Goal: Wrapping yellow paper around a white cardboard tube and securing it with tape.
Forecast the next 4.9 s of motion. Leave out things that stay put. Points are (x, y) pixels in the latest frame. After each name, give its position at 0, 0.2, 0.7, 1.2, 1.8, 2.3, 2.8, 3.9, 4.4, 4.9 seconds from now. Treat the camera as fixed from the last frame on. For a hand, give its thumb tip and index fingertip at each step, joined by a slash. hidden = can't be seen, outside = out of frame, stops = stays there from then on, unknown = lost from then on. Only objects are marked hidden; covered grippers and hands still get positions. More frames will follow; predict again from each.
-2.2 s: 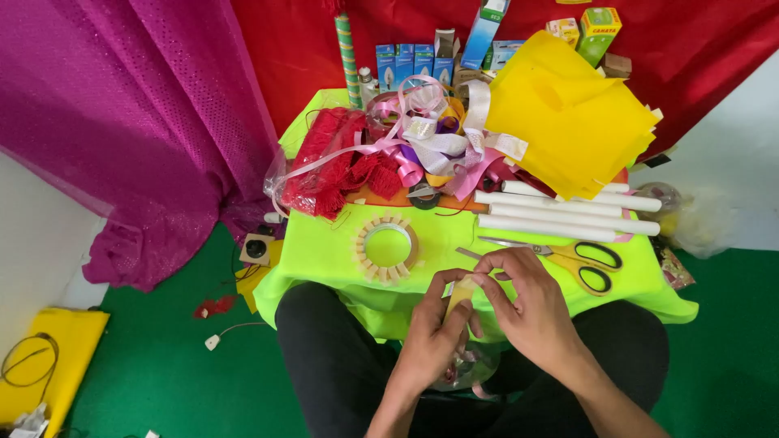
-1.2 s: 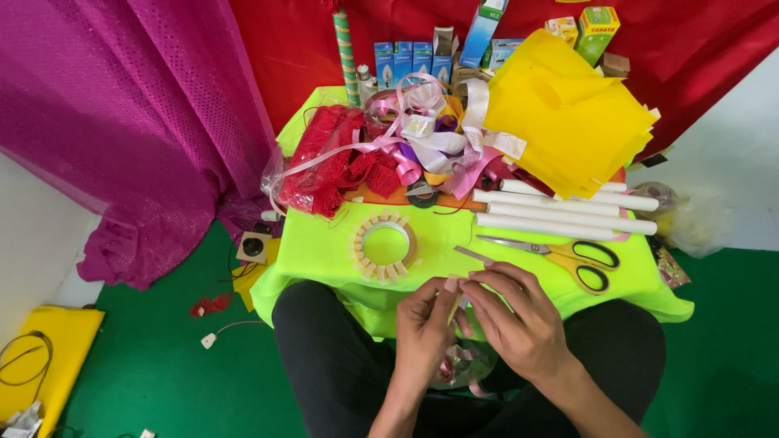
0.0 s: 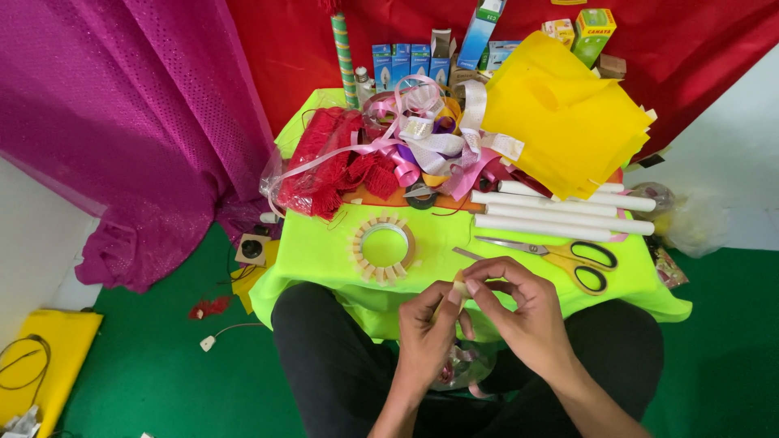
roll of beige tape: (459, 296) (459, 296) (441, 285) (439, 281) (449, 284) (449, 285) (431, 286) (458, 352) (458, 340) (443, 249)
thin metal cutter blade: (469, 254) (469, 254) (476, 258) (489, 282) (463, 289) (437, 276) (467, 261) hidden hidden (473, 267)
left hand: (459, 292)/(475, 303) (463, 289)/(475, 299) (426, 277)/(443, 286) (425, 275)/(442, 284) (443, 283)/(456, 286) (448, 281)/(460, 292) (421, 277)/(437, 290) (461, 328)/(472, 350) (465, 318)/(474, 341) (441, 249)/(462, 228)
right hand: (469, 293)/(465, 285) (468, 292)/(466, 284) (487, 270)/(494, 258) (517, 298)/(513, 292) (489, 299)/(485, 295) (469, 286)/(468, 284) (487, 265)/(485, 262) (431, 268)/(428, 266) (409, 257)/(407, 252) (458, 230)/(451, 223)

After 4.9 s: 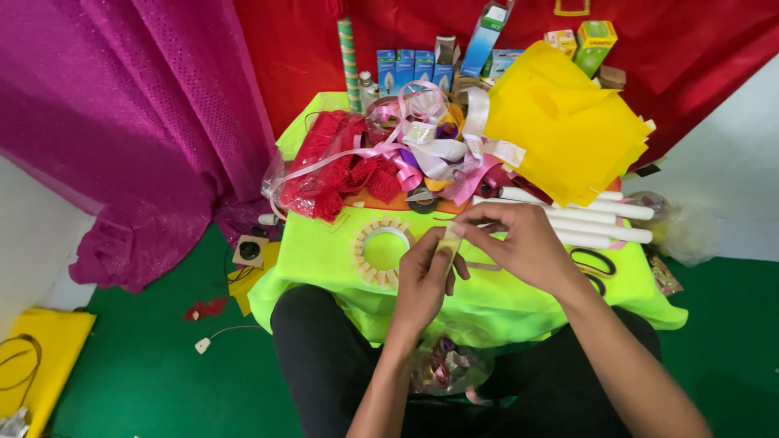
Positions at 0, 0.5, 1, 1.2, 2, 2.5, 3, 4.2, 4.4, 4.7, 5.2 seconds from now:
roll of beige tape: (448, 252) (459, 222) (457, 231) (453, 234) (445, 235) (449, 238) (462, 246) (464, 249) (463, 249) (455, 252) (453, 267)
thin metal cutter blade: (483, 266) (483, 266) (483, 266) (483, 266) (472, 264) (487, 265) (480, 253) (462, 235) (460, 234) (464, 235) (492, 260)
left hand: (445, 252)/(466, 231) (458, 229)/(469, 210) (450, 217)/(467, 213) (448, 215)/(460, 213) (431, 218)/(445, 220) (434, 220)/(446, 223) (450, 234)/(463, 237) (459, 236)/(471, 248) (458, 238)/(468, 249) (461, 241)/(468, 249) (449, 248)/(454, 258)
right hand: (463, 233)/(456, 226) (471, 204)/(469, 200) (468, 211)/(462, 209) (466, 218)/(457, 212) (492, 262)/(488, 255) (504, 279)/(502, 269) (508, 266)/(505, 264) (486, 247)/(483, 246) (481, 247)/(480, 244) (487, 244)/(482, 244) (495, 248)/(491, 244)

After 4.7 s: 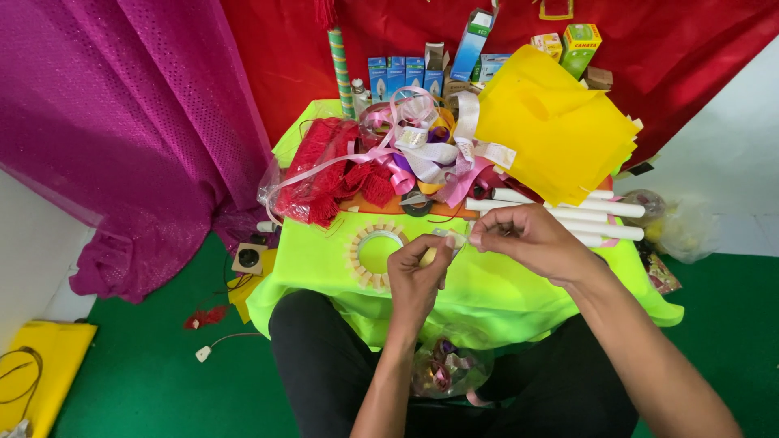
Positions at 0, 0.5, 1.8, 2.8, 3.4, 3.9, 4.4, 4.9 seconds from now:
roll of beige tape: (446, 252) (445, 266) (475, 351) (462, 300) (458, 270) (452, 276) (449, 275) (442, 273)
thin metal cutter blade: (453, 235) (481, 259) hidden hidden hidden hidden (466, 254) (470, 254)
left hand: (451, 241)/(457, 248) (440, 248)/(444, 258) (495, 332)/(492, 345) (457, 303)/(472, 290) (456, 279)/(462, 255) (456, 266)/(466, 260) (437, 258)/(451, 259) (426, 256)/(440, 260)
right hand: (476, 244)/(471, 243) (485, 247)/(481, 244) (433, 262)/(433, 262) (449, 254)/(448, 247) (471, 253)/(471, 247) (477, 266)/(466, 258) (493, 262)/(478, 246) (490, 262)/(490, 257)

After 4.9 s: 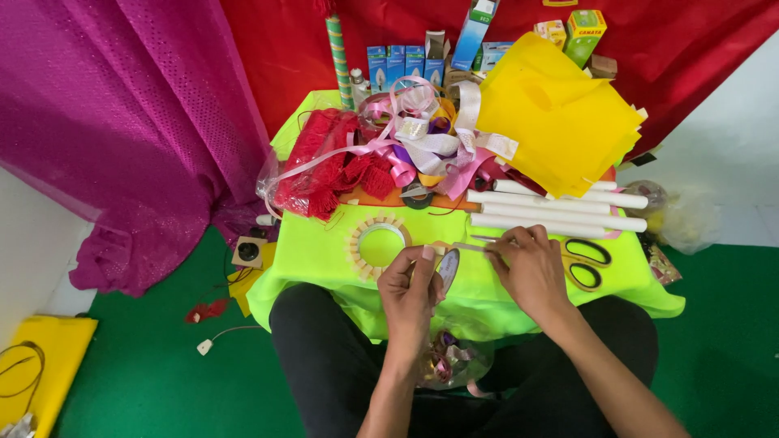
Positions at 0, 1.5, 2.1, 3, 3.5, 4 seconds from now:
roll of beige tape: (443, 268) (454, 270) (434, 270) (449, 306) (476, 352) (482, 351)
thin metal cutter blade: (471, 247) (445, 257) (483, 227) (471, 252) stops
left hand: (426, 250)/(440, 254) (449, 257)/(459, 268) (428, 254)/(440, 263) (451, 266)/(454, 282) (480, 310)/(492, 337) (487, 314)/(498, 337)
right hand: (492, 256)/(492, 251) (476, 270)/(474, 253) (509, 243)/(505, 224) (463, 269)/(470, 275) (445, 242)/(436, 239) (412, 236)/(413, 237)

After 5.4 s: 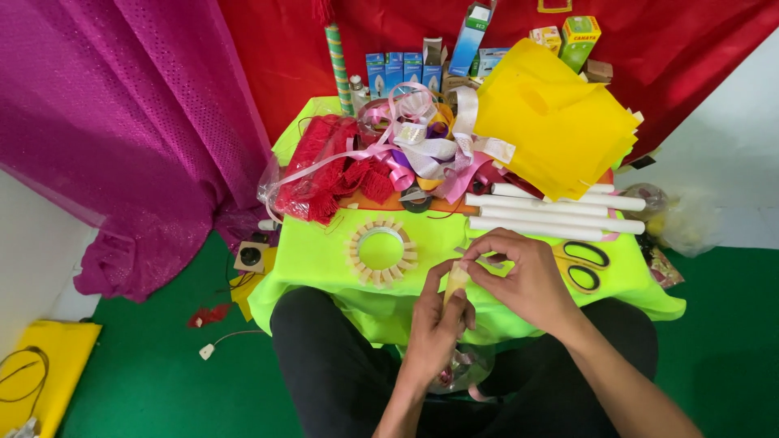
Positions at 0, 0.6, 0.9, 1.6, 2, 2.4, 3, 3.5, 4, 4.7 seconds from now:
roll of beige tape: (456, 286) (455, 300) (452, 295) (444, 288) (443, 286) (451, 288) (458, 290) (434, 285) (444, 302) (446, 324)
thin metal cutter blade: (477, 257) (477, 257) (477, 257) (476, 256) (478, 258) (467, 285) (449, 275) (464, 249) (481, 269) (481, 269)
left hand: (458, 295)/(461, 264) (450, 285)/(464, 276) (447, 276)/(464, 276) (428, 272)/(450, 272) (428, 275)/(444, 275) (440, 277)/(457, 276) (447, 281)/(461, 290) (427, 274)/(440, 279) (434, 278)/(441, 299) (440, 286)/(451, 304)
right hand: (468, 271)/(470, 263) (472, 279)/(460, 266) (469, 288)/(457, 270) (489, 270)/(495, 257) (498, 275)/(496, 270) (498, 301)/(494, 294) (481, 288)/(476, 283) (493, 268)/(495, 258) (485, 270)/(479, 254) (468, 280)/(457, 269)

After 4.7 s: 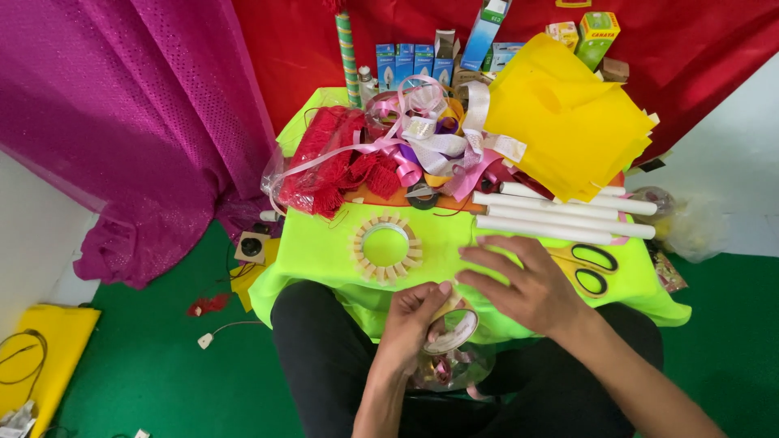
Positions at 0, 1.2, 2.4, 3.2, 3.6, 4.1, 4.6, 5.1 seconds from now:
roll of beige tape: (449, 326) (447, 338) (345, 130) (377, 143) stops
yellow paper sheet: (568, 117) (568, 117) (568, 117) (568, 117) (573, 126) (567, 126) (653, 89) (579, 127)
tangle of pink and white ribbons: (439, 136) (439, 136) (439, 136) (454, 140) (446, 131) (434, 129) (440, 126) (430, 119)
left hand: (444, 287)/(454, 306) (454, 328)/(461, 342) (360, 138)/(351, 138) (448, 177)/(459, 146) (470, 166)/(490, 139) (433, 153)/(435, 150) (485, 161)/(480, 132) (440, 109)/(498, 127)
right hand: (473, 282)/(462, 271) (405, 231)/(396, 210) (521, 268)/(516, 265) (618, 211)/(618, 211) (589, 167)/(599, 184) (636, 143)/(639, 138) (770, 24)/(764, 12) (670, 61)/(672, 15)

